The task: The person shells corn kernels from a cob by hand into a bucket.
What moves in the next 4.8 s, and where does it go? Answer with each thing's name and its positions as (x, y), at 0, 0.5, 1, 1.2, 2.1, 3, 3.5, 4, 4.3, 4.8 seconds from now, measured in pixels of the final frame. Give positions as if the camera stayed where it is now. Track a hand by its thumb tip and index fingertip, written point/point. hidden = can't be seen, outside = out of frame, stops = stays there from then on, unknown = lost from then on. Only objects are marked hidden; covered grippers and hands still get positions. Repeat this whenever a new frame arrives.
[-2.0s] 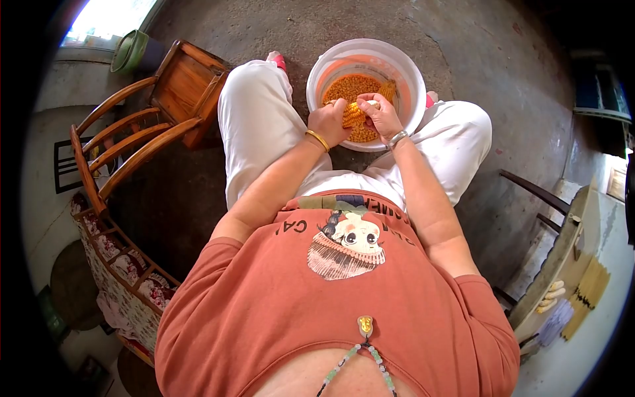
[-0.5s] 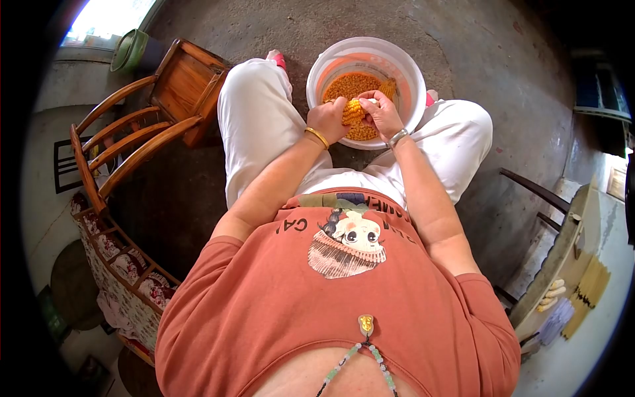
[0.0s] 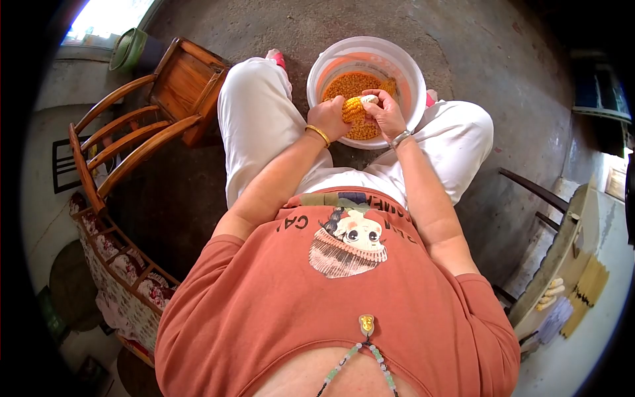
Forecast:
partly shelled yellow corn cob: (354, 108) (353, 102) (352, 106) (351, 107) (372, 105) (364, 90) stops
left hand: (351, 122)/(341, 108) (349, 118)/(342, 93) (344, 123)/(340, 98) (344, 127)/(341, 104) (361, 121)/(363, 96) (356, 110)/(354, 85) (362, 104)/(350, 86) stops
right hand: (365, 103)/(364, 95) (363, 105)/(362, 100) (364, 102)/(362, 98) (361, 101)/(360, 101) (387, 91)/(380, 95) (369, 73)/(372, 81) (374, 71)/(369, 71) (368, 75)/(368, 81) (371, 71)/(371, 78) (368, 78)/(367, 82)

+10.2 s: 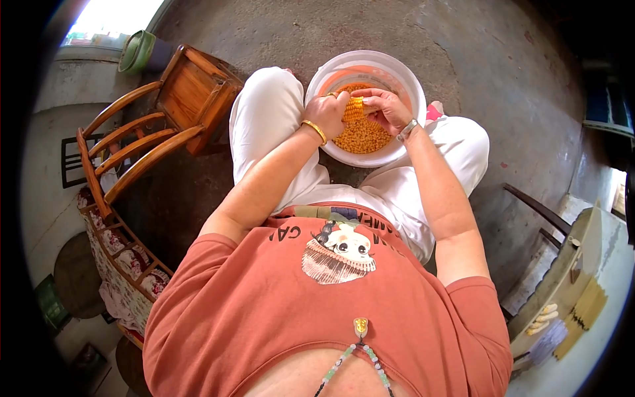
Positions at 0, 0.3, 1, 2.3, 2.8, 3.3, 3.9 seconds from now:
left hand: (343, 120)/(343, 101) (353, 129)/(348, 107) (354, 124)/(343, 105) (356, 133)/(347, 114) (356, 128)/(346, 107) stops
right hand: (365, 100)/(355, 94) (366, 106)/(357, 95) (362, 97)/(359, 97) (363, 100)/(359, 94) (364, 91)/(361, 86) (360, 94)/(362, 82) (365, 93)/(364, 99)

